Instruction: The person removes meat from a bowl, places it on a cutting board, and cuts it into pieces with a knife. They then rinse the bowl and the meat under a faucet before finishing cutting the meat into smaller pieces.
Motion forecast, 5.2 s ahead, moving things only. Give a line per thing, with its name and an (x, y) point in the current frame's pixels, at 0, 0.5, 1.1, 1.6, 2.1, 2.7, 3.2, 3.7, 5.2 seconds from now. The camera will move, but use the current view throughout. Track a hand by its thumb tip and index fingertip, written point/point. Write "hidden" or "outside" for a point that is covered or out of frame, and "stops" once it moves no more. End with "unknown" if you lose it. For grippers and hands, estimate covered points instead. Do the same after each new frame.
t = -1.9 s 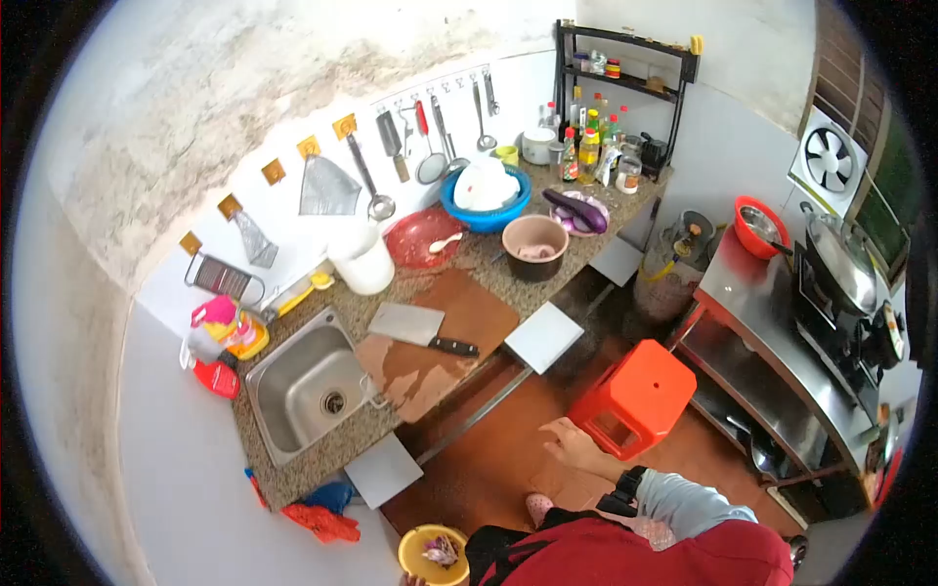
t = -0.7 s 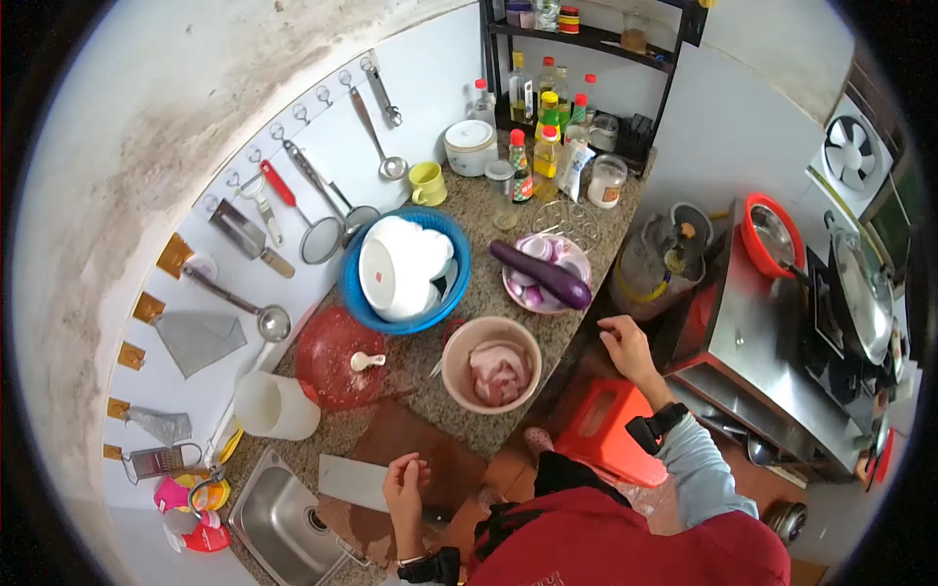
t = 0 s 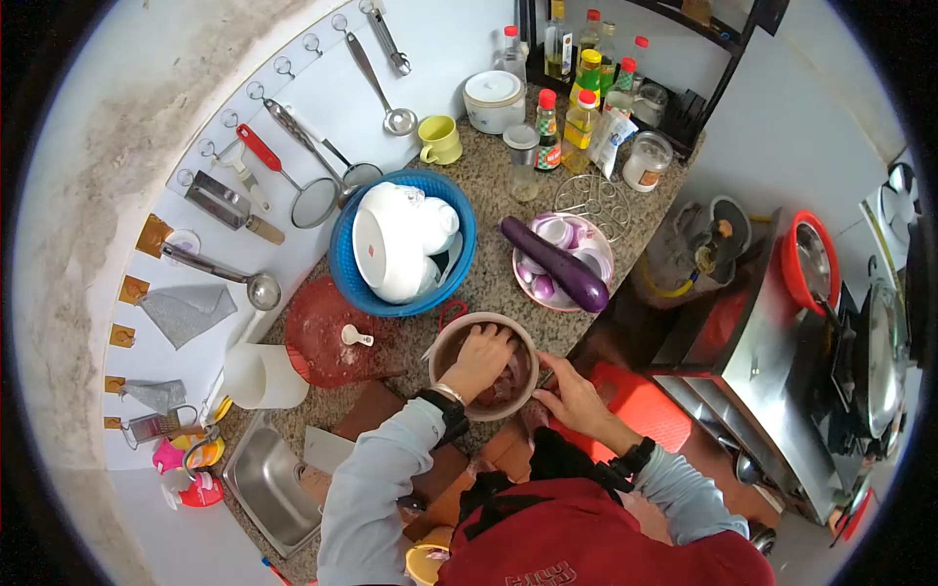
dark bowl with beige interior: (484, 366) (476, 367) (458, 374) stops
cleaver with black handle: (328, 451) (328, 451) (328, 451) (328, 451) (340, 460) (368, 449) (375, 443) (354, 505) (354, 510)
long strip of raw pork: (500, 377) (488, 370) (375, 410) (270, 507) (277, 519) (344, 498) (352, 497) (361, 518) (305, 511)
left hand: (499, 358)/(508, 342) (474, 376)/(476, 351) (358, 418)/(349, 395) (248, 517)/(243, 496) (260, 525)/(257, 508) (318, 501)/(320, 490) (322, 502)/(317, 489) (357, 539)/(345, 525) (280, 508)/(283, 499)
right hand: (539, 396)/(541, 353) (533, 386)/(527, 343) (512, 393)/(505, 351) (432, 471)/(423, 454) (382, 501)/(365, 474) (404, 493)/(409, 473) (409, 485)/(413, 469) (405, 538)/(402, 524) (401, 537)/(397, 526)

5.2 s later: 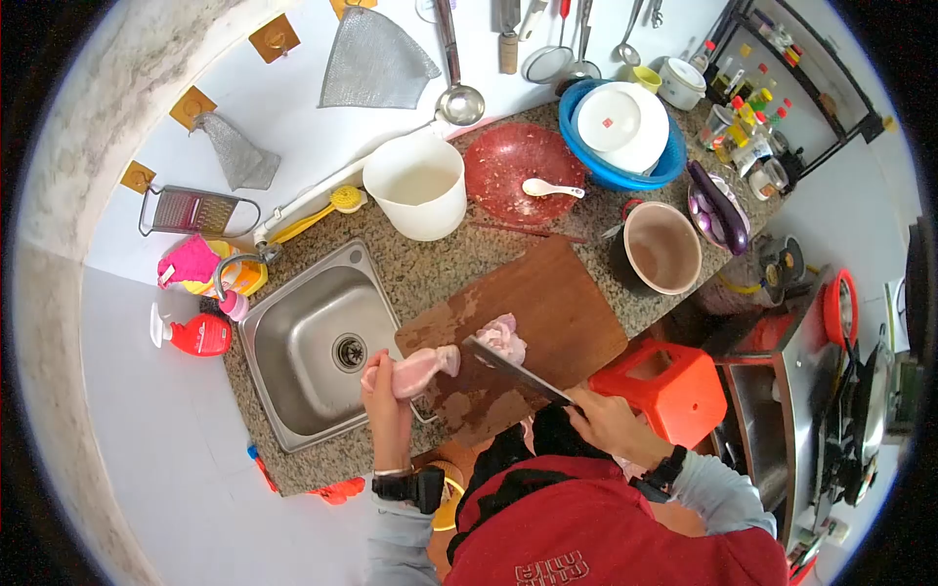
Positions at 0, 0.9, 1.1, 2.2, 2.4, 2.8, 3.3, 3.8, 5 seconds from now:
cleaver with black handle: (513, 371) (594, 304) (602, 304) (588, 336) (573, 330) (541, 303) (582, 314) (577, 333) (580, 339)
long strip of raw pork: (415, 371) (453, 355) stops
lean chunk of raw pork: (501, 340) (500, 333) (517, 330) (550, 328) (549, 327) (544, 362) (550, 351) (546, 365) (545, 362)
left hand: (383, 358)/(384, 349) (504, 353)/(507, 321) (514, 330)/(510, 313) (542, 354)/(537, 343) (540, 350)/(535, 337) (538, 351)/(535, 334) (542, 347)/(541, 327) (541, 355)/(538, 341) (540, 354)/(536, 338)
right hand: (570, 411)/(571, 396) (609, 366)/(612, 347) (610, 364)/(610, 344) (595, 402)/(598, 371) (588, 397)/(592, 363) (553, 364)/(559, 329) (603, 370)/(601, 345) (595, 392)/(597, 358) (608, 394)/(607, 366)

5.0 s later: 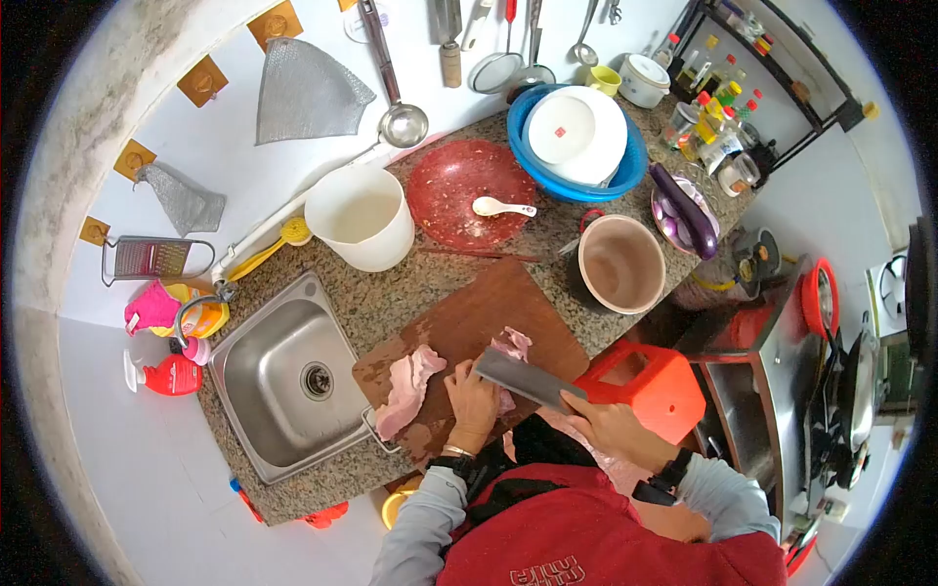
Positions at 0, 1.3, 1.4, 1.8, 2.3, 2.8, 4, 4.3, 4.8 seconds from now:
cleaver with black handle: (525, 381) (528, 383) (529, 385) (450, 347) (523, 349) (502, 374) (513, 384) (452, 356) (517, 382)
lean chunk of raw pork: (503, 390) (503, 392) (503, 393) (493, 356) (499, 380) (502, 393) stops
right hand: (567, 423)/(566, 392) (569, 427)/(569, 399) (570, 428)/(570, 400) (490, 388)/(492, 358) (565, 398)/(561, 373) (544, 414)/(544, 386) (560, 425)/(558, 398) (501, 395)/(503, 370) (566, 416)/(563, 399)

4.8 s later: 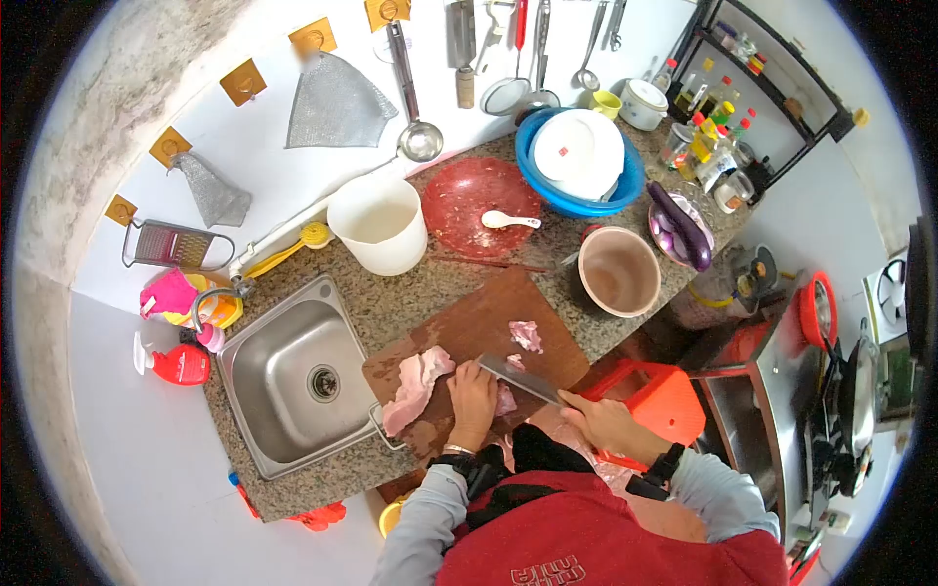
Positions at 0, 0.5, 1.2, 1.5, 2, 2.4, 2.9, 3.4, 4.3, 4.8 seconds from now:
cleaver with black handle: (520, 379) (515, 370) (520, 351) (526, 350) (525, 350) (520, 362) (513, 383) (471, 354) (504, 378) (481, 363)
lean chunk of raw pork: (503, 394) (499, 386) (492, 382) (488, 375) (488, 365) (495, 364) (492, 359) (493, 357) (489, 363) (495, 367)
left hand: (494, 379)/(491, 366) (495, 381)/(491, 363) (489, 395)/(472, 389) (483, 370)/(476, 367) (488, 380)/(485, 364) (500, 374)/(497, 361) (492, 379)/(491, 360) (490, 378)/(487, 362) (490, 379)/(487, 357) (488, 380)/(485, 366)
right hand: (566, 412)/(564, 397) (560, 410)/(557, 398) (560, 388)/(555, 381) (566, 390)/(561, 385) (563, 392)/(558, 383) (560, 408)/(555, 393) (550, 425)/(553, 404) (509, 399)/(505, 380) (547, 415)/(547, 397) (525, 404)/(520, 388)

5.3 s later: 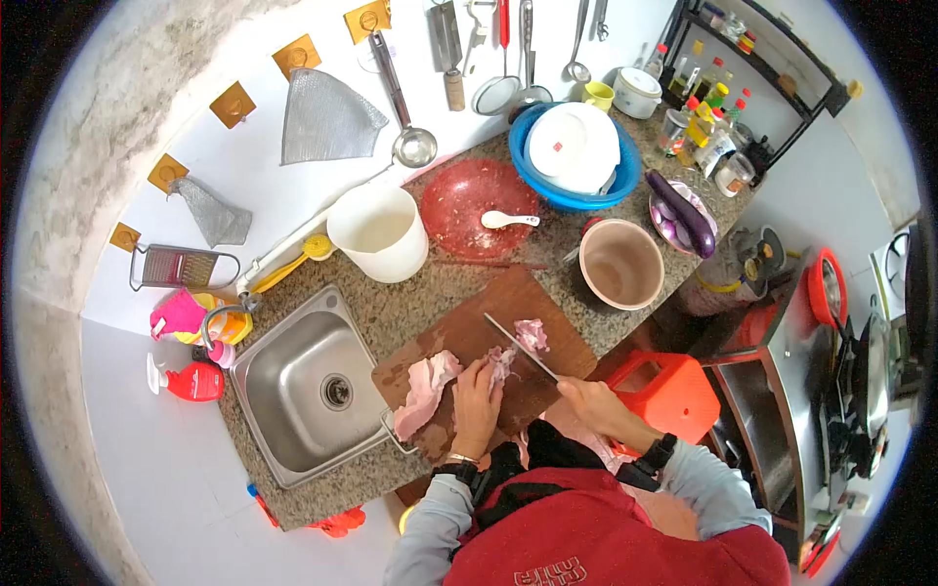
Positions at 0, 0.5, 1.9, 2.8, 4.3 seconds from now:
cleaver with black handle: (520, 347) (454, 345) (432, 338) (483, 357) (459, 353)
right hand: (560, 395)/(556, 381) (496, 382)/(499, 370) (478, 376)/(478, 361) (525, 398)/(524, 385) (500, 393)/(501, 377)

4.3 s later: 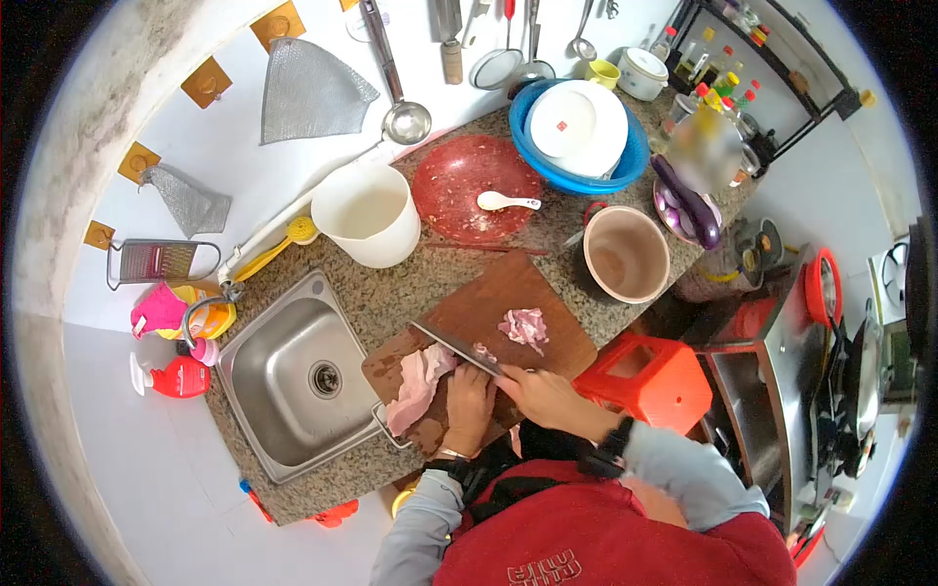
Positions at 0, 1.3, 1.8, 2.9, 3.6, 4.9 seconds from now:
dark bowl with beige interior: (623, 255) (632, 255) (643, 256) (280, 390) (279, 381) (223, 380)
cleaver with black handle: (456, 347) (550, 377) (531, 364) (490, 340) (493, 331) (362, 333)
lean chunk of raw pork: (482, 357) hidden hidden (475, 397) stops
left hand: (492, 383)/(487, 368) (593, 289)/(600, 264) (614, 299)/(604, 284) (260, 421)/(300, 413) (298, 406)/(286, 409) (239, 414)/(228, 408)
right hand: (500, 390)/(500, 372) (553, 414)/(544, 386) (555, 399)/(544, 379) (528, 394)/(545, 366) (527, 385)/(538, 353) (233, 297)/(231, 294)

